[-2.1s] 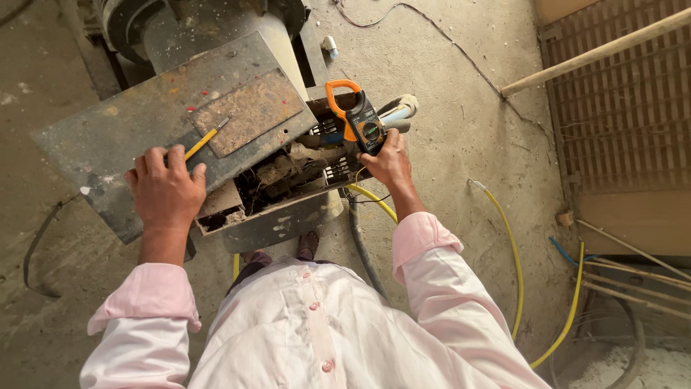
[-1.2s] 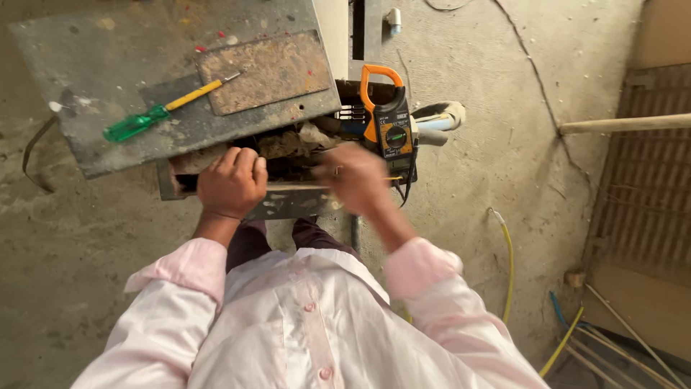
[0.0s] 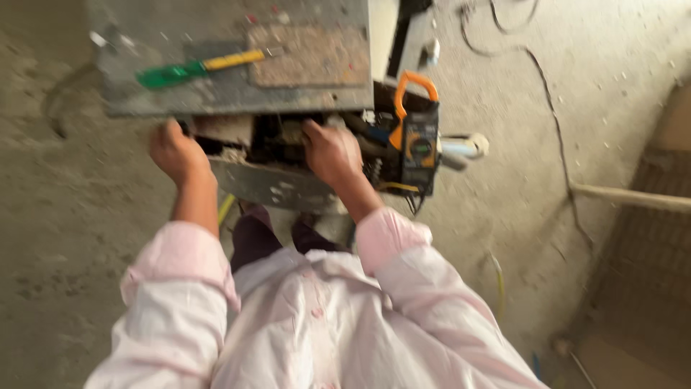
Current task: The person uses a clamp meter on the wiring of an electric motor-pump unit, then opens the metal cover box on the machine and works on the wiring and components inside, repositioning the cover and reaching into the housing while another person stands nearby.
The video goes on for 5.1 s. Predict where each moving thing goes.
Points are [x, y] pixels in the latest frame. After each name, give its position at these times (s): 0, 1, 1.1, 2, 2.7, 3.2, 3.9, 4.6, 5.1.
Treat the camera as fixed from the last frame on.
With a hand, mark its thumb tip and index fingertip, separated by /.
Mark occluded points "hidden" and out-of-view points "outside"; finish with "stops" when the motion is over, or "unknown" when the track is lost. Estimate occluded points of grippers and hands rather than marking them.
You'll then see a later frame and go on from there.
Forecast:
left hand: [161, 115]/[171, 121] [179, 119]/[183, 115] [179, 118]/[178, 113] [181, 121]/[183, 115] [185, 128]/[185, 116] [182, 129]/[182, 115] [180, 122]/[178, 115] [187, 110]/[186, 108] [193, 110]/[192, 113]
right hand: [303, 138]/[305, 130] [317, 155]/[298, 151] [321, 155]/[322, 159] [307, 163]/[315, 151] [311, 162]/[328, 165] [310, 163]/[329, 160] [296, 151]/[305, 136] [268, 137]/[287, 104] [251, 135]/[263, 110]

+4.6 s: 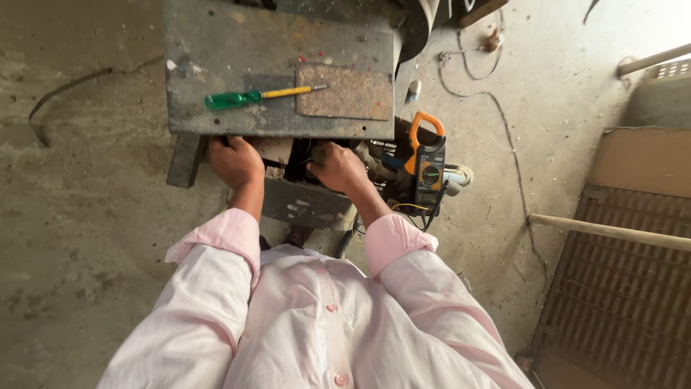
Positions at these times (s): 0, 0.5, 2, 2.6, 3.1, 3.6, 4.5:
left hand: [230, 132]/[224, 131] [236, 133]/[230, 135] [76, 359]/[66, 362] outside outside [41, 109]/[32, 102] [47, 113]/[33, 101]
right hand: [302, 161]/[320, 133] [290, 158]/[298, 137] [283, 188]/[312, 162] [278, 196]/[329, 168] [282, 196]/[331, 171] [283, 204]/[323, 183] [311, 172]/[327, 165]

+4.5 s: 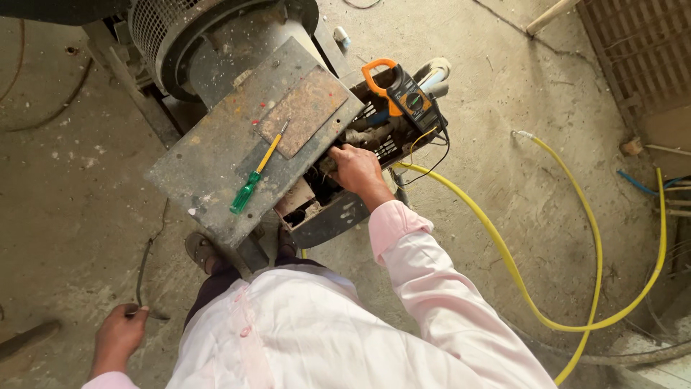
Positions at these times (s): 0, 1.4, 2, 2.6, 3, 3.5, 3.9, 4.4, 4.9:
left hand: [151, 296]/[137, 296] [154, 285]/[139, 284] [148, 291]/[136, 290] [147, 284]/[133, 285] [147, 293]/[134, 295] [150, 296]/[137, 297] [147, 295]/[135, 298] [148, 290]/[137, 290] [136, 289]/[128, 294]

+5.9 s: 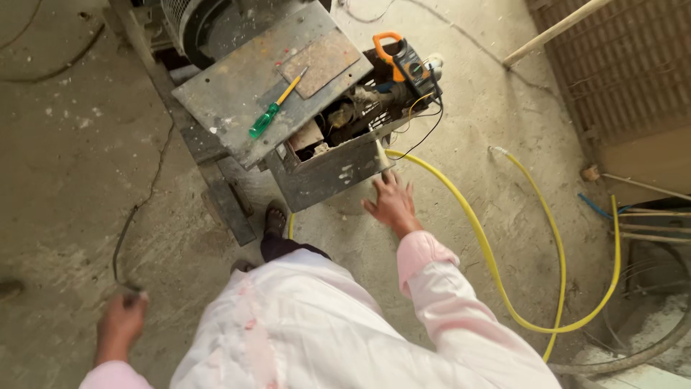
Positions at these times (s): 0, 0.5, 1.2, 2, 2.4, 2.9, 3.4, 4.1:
left hand: [150, 287]/[137, 297] [284, 207]/[273, 191] [355, 149]/[333, 132] [350, 152]/[329, 132] [352, 156]/[334, 126] [357, 154]/[335, 124] stops
right hand: [363, 206]/[372, 185] [388, 159]/[398, 150] [359, 115]/[365, 85] [354, 120]/[358, 87] [355, 119]/[356, 89] [360, 116]/[362, 92] stops

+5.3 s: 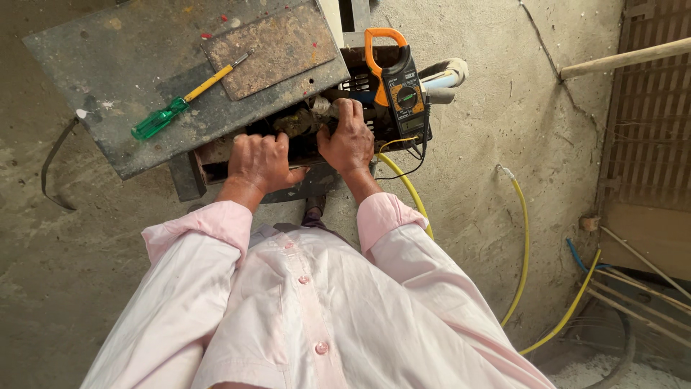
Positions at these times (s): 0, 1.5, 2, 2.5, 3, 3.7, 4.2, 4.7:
left hand: [304, 170]/[278, 150] [173, 147]/[183, 146] stops
right hand: [323, 128]/[338, 103] [310, 145]/[315, 135] [308, 139]/[318, 131] [309, 142]/[320, 137] [309, 142]/[319, 133] [309, 144]/[315, 122] [309, 147]/[306, 109] [308, 145]/[306, 111]

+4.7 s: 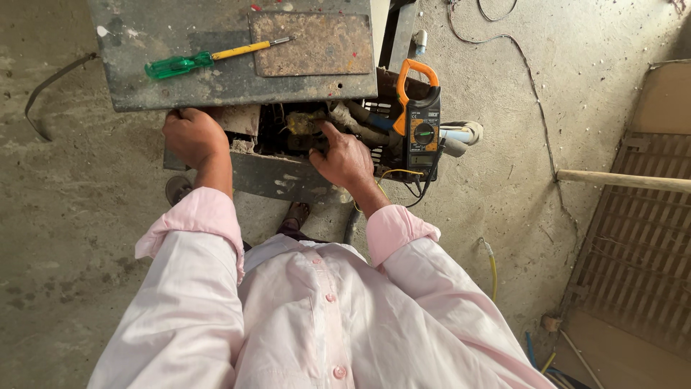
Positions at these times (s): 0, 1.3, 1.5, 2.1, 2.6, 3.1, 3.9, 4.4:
right hand: [313, 153]/[322, 119] [323, 152]/[325, 128] [317, 151]/[326, 132] [314, 151]/[328, 141] [314, 151]/[328, 140] [312, 151]/[325, 140] [308, 147]/[313, 115] [308, 147]/[310, 116]

